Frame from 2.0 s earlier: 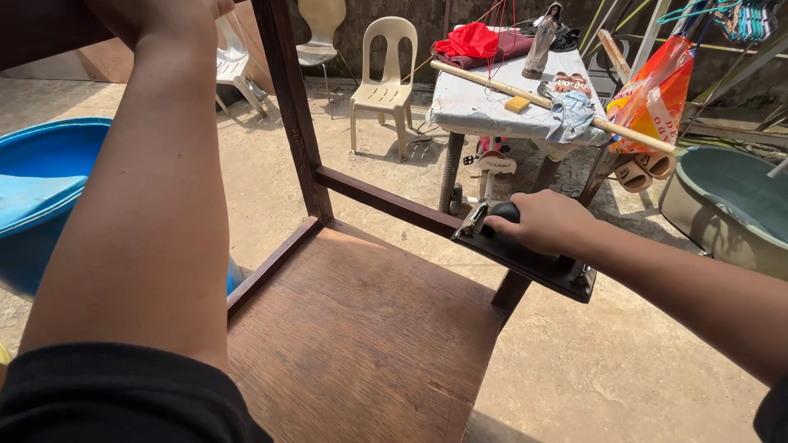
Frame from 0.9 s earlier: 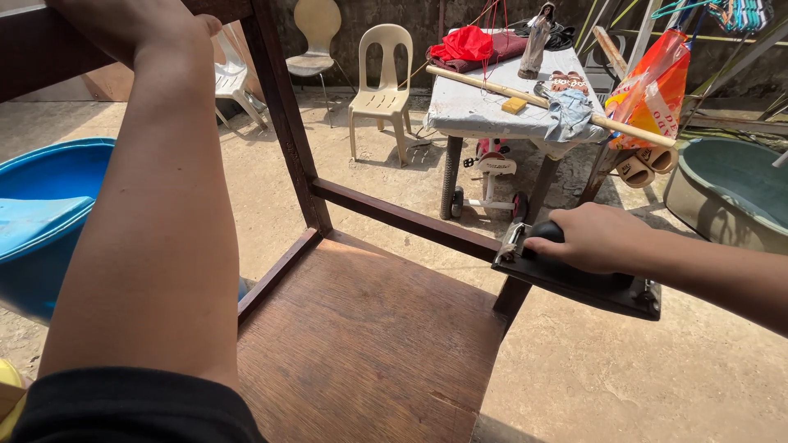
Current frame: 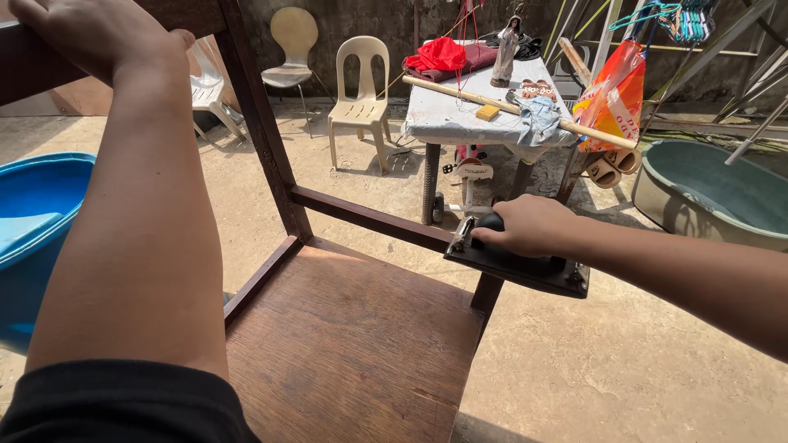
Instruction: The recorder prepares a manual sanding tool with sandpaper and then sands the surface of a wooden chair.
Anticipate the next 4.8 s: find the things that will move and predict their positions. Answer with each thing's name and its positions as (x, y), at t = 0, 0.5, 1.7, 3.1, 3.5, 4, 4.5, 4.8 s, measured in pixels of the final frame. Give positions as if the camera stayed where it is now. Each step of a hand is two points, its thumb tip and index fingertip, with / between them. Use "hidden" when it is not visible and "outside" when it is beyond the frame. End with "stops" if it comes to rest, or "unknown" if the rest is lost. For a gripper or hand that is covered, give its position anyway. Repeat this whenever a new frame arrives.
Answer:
black hand sander: (517, 256) (534, 256) (469, 226) (419, 214) (382, 209) (389, 215) (556, 284) (543, 271)
left hand: (183, 45)/(85, 33) (174, 32)/(87, 29) (153, 164)/(87, 188) (191, 20)/(113, 13) (187, 29)/(117, 27) (192, 32)/(104, 16) (183, 39)/(81, 13) (144, 24)/outside
right hand: (479, 237)/(509, 231) (490, 245)/(521, 234) (417, 206)/(442, 205) (366, 195)/(398, 195) (337, 190)/(373, 190) (350, 201)/(381, 196) (557, 251)/(558, 278) (546, 237)/(544, 259)

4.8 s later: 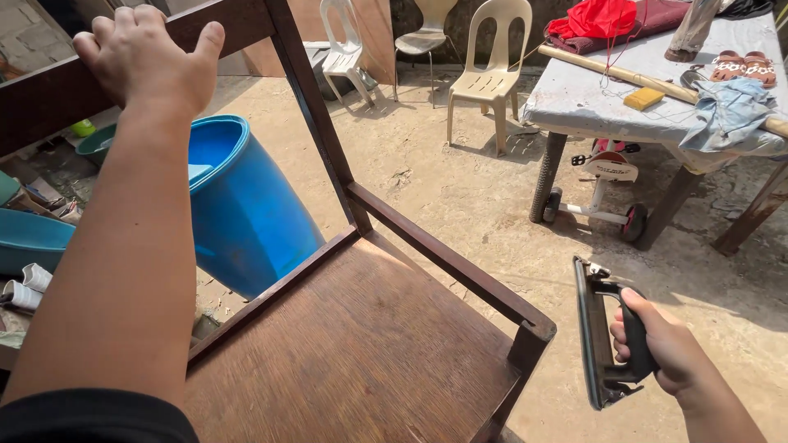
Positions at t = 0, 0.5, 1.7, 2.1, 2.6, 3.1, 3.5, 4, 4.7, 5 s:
black hand sander: (609, 333) (593, 280) (534, 232) (534, 230) (536, 230) (524, 277) (526, 304) (530, 302) (525, 229) (510, 171)
left hand: (207, 35)/(148, 12) (295, 139)/(311, 148) (470, 180)/(475, 200) (464, 213)/(471, 214) (478, 201)/(480, 201) outside outside/(443, 442) outside/(438, 436) outside (407, 393)/(426, 414)
right hand: (626, 293)/(617, 318) (621, 239)/(607, 262) (515, 191)/(515, 211) (516, 195)/(520, 214) (519, 200)/(523, 217) (499, 261)/(513, 272) (496, 299)/(508, 304) (499, 294)/(512, 300) (507, 207)/(511, 217) (511, 142)/(513, 163)

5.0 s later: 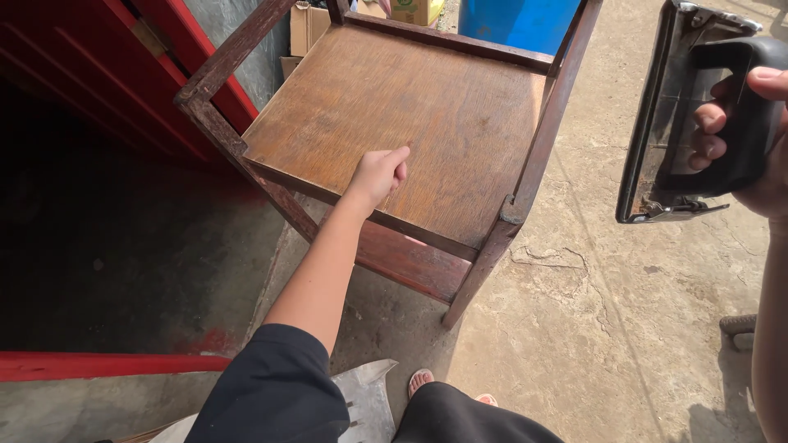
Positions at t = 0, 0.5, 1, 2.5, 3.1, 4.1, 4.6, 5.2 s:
black hand sander: (696, 117) (637, 111) (547, 83) (486, 113) (435, 130) (330, 133) (318, 92) (308, 112)
left hand: (407, 157)/(401, 181) (390, 166)/(394, 194) (401, 172)/(401, 200) (328, 230)/(358, 210) (184, 124)/(185, 125) (281, 67)/(302, 89) outside outside
right hand: (749, 84)/(712, 112) (696, 70)/(662, 100) (594, 33)/(574, 63) (494, 82)/(494, 86) (413, 104)/(419, 110) (329, 101)/(330, 115) (298, 63)/(307, 78) (302, 68)/(310, 85)

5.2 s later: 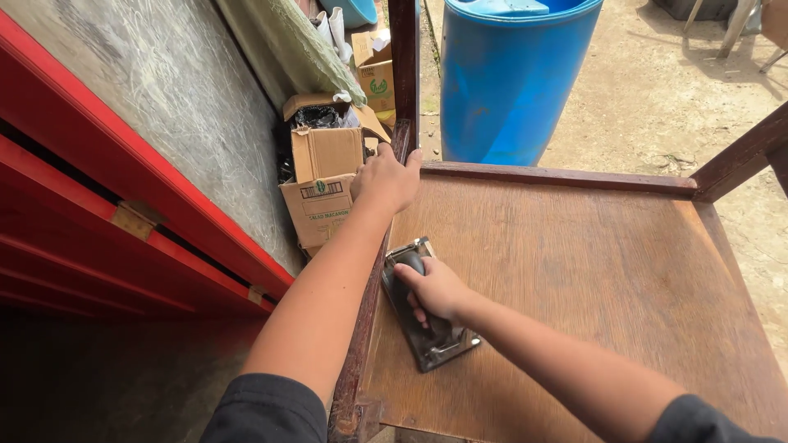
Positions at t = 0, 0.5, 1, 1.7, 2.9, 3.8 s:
black hand sander: (427, 305) (443, 221) (493, 246) (579, 292) outside (623, 339)
left hand: (418, 152)/(384, 152) (402, 156)/(376, 155) (399, 157)/(375, 156) (400, 153)/(378, 155) (403, 151)/(371, 139) (402, 151)/(371, 140)
right hand: (403, 251)/(414, 266) (429, 185)/(437, 204) (490, 203)/(497, 212) (574, 247)/(578, 268) (652, 365)/(656, 393) (605, 282)/(621, 319)

